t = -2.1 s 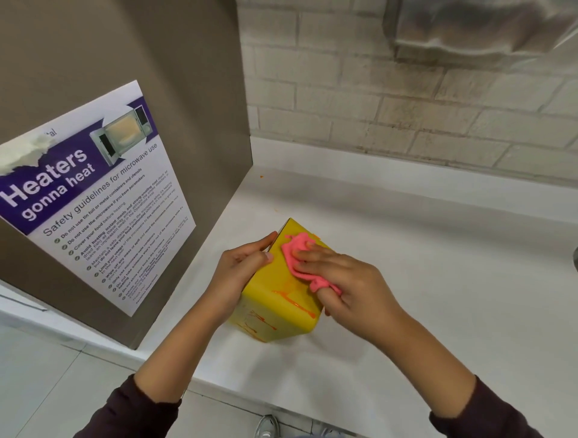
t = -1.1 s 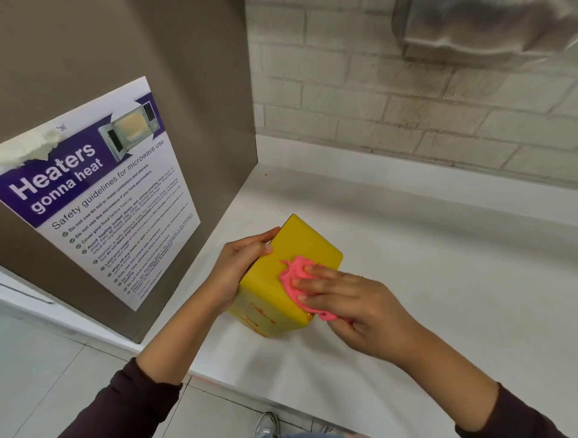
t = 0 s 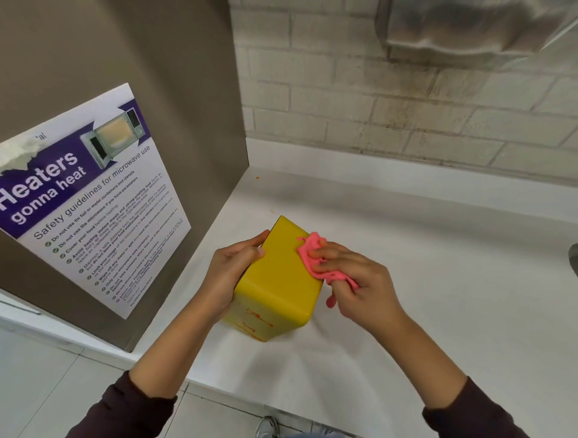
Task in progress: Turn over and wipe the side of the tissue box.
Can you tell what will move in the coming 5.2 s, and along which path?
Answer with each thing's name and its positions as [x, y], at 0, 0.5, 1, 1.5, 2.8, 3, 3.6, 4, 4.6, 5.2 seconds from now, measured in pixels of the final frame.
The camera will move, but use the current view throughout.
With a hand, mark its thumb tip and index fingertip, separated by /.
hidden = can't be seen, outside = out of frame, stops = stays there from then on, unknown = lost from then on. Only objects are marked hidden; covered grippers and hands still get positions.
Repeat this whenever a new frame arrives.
yellow tissue box with wooden lid: [275, 281] [263, 273] [275, 270] [253, 327] [256, 325] [256, 325] [258, 318] [262, 313] [266, 311] [269, 307]
pink cleaning cloth: [322, 265] [342, 336] [363, 307] [340, 308] [276, 276] [288, 276] [286, 262] [281, 269] [274, 291] [285, 288]
left hand: [261, 247]/[271, 230] [245, 238]/[254, 233] [264, 257]/[243, 211] [270, 250]/[269, 249] [246, 292]/[257, 270] [250, 291]/[257, 268] [249, 286]/[255, 265] [252, 282]/[258, 262] [256, 276]/[264, 259] [257, 266]/[268, 262]
right hand: [332, 269]/[312, 264] [342, 312]/[320, 307] [377, 288]/[366, 273] [340, 284]/[322, 273] [276, 298]/[261, 266] [288, 295]/[277, 272] [288, 281]/[275, 258] [286, 282]/[273, 266] [281, 308]/[265, 290] [294, 298]/[279, 290]

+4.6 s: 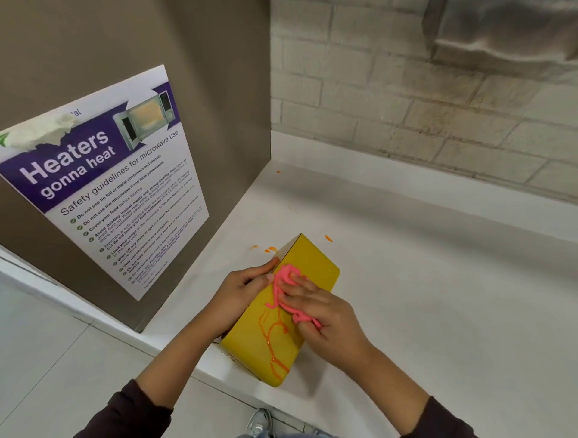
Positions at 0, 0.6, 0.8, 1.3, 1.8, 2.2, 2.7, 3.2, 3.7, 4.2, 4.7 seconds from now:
yellow tissue box with wooden lid: [278, 311] [282, 307] [282, 306] [283, 303] [285, 303] [285, 303] [285, 303] [284, 301] [286, 299] [287, 299] [293, 301]
pink cleaning cloth: [288, 292] [300, 290] [295, 277] [286, 288] [280, 302] [285, 291] [281, 300] [276, 300] [298, 301] [294, 365] [374, 363]
left hand: [271, 274]/[281, 257] [274, 264]/[285, 261] [273, 262]/[286, 260] [275, 259]/[287, 257] [275, 260]/[287, 268] [276, 258]/[291, 266] [275, 259]/[288, 263] [273, 258]/[287, 271] [274, 258]/[285, 277] [278, 258]/[291, 270] [283, 258]/[297, 271]
right hand: [294, 309]/[280, 289] [308, 301]/[293, 291] [300, 291]/[283, 275] [295, 302]/[275, 286] [291, 316]/[271, 302] [294, 302]/[276, 291] [291, 310]/[271, 299] [287, 314]/[267, 304] [301, 296]/[281, 287] [304, 360]/[284, 367] [368, 336]/[345, 330]

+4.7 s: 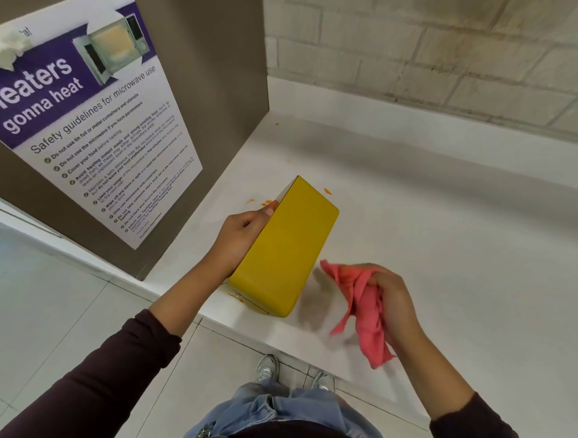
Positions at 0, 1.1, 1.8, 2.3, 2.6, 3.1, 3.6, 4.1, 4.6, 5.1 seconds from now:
pink cleaning cloth: [363, 305] [379, 305] [386, 303] [387, 293] [387, 251] [357, 243] [366, 229] [417, 239] [380, 290] [382, 292]
left hand: [272, 205]/[287, 217] [275, 216]/[273, 220] [272, 243]/[271, 220] [271, 241]/[270, 214] [267, 240]/[267, 212] [267, 235]/[267, 211] [264, 233]/[265, 210] [262, 232]/[264, 210] [261, 233]/[262, 211] [260, 239]/[266, 220]
right hand: [358, 281]/[335, 275] [393, 273]/[362, 261] [402, 285]/[369, 271] [400, 283]/[378, 273] [396, 273]/[387, 272] [386, 242]/[383, 245] [386, 196]/[383, 198] [418, 184]/[416, 190] [413, 263]/[404, 261] [358, 304]/[369, 270]

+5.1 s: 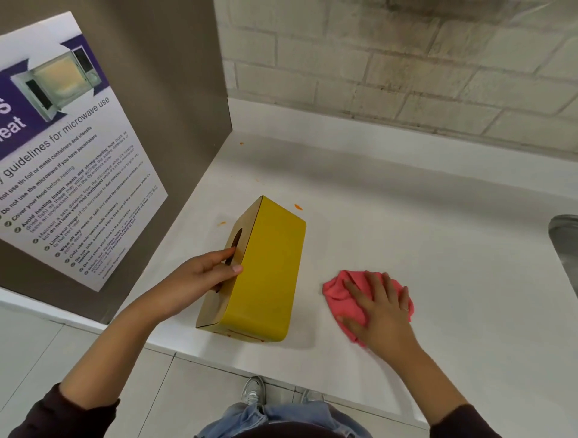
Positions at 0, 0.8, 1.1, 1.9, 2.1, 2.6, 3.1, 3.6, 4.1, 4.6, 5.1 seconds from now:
yellow tissue box with wooden lid: [254, 271] [255, 271] [255, 271] [264, 275] [265, 284] [278, 290] [279, 289] [280, 284] [280, 279] [283, 278] [282, 274]
pink cleaning cloth: [361, 302] [360, 304] [361, 302] [388, 284] [396, 290] [380, 266] [322, 246] [321, 244] [307, 262] [307, 274] [303, 275]
left hand: [238, 265]/[241, 244] [239, 269]/[244, 247] [236, 269]/[242, 248] [240, 327]/[252, 259] [254, 329]/[265, 248] [265, 256]/[281, 226] [275, 242]/[290, 221] [273, 243]/[286, 224] [272, 240]/[286, 220] [270, 227]/[286, 220] [256, 215]/[279, 217]
right hand: [341, 316]/[347, 281] [371, 270]/[371, 270] [367, 265]/[377, 268] [403, 255]/[377, 273] [417, 257]/[389, 266] [394, 246]/[370, 236] [320, 245]/[316, 213] [313, 236]/[305, 214] [300, 250]/[289, 235] [300, 261]/[287, 249] [302, 257]/[286, 243]

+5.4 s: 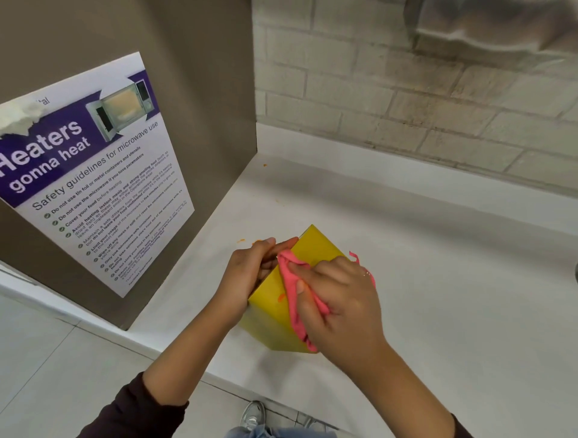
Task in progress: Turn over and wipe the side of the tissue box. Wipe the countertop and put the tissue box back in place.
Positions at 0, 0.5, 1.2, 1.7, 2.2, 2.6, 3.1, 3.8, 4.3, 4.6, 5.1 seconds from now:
yellow tissue box with wooden lid: [297, 294] [297, 292] [299, 289] [299, 287] [290, 278] [275, 298] [286, 303] [267, 294] stops
pink cleaning cloth: [304, 295] [298, 294] [326, 310] [308, 310] [395, 305] [404, 308] [390, 339] outside outside outside outside
left hand: [272, 240]/[298, 246] [267, 244]/[297, 241] [272, 243]/[301, 236] [271, 239]/[301, 233] [268, 227]/[289, 237] [338, 303]/[329, 264] [349, 319]/[350, 285] [408, 305]/[424, 304] outside outside [392, 323]/[406, 315]
right hand: [301, 276]/[286, 261] [289, 285]/[276, 272] [311, 305]/[297, 307] [290, 310]/[278, 310] [398, 275]/[380, 294] [408, 276]/[392, 287] [404, 310]/[380, 309] [543, 419]/[544, 399] outside outside [478, 389]/[469, 367]

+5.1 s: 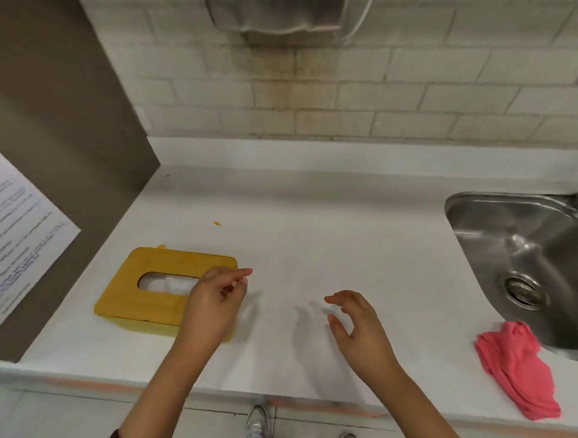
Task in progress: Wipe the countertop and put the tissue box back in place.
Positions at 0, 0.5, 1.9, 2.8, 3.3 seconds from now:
yellow tissue box with wooden lid: [168, 292] [191, 295] [207, 299] [149, 194] [157, 200]
left hand: [243, 280]/[254, 269] [125, 284]/[113, 259] [168, 314]/[157, 286] [119, 186]/[109, 185] [116, 194]/[105, 185]
right hand: [331, 316]/[321, 300] [228, 278]/[239, 257] [190, 335]/[206, 283] [114, 210]/[151, 181] [119, 216]/[162, 188]

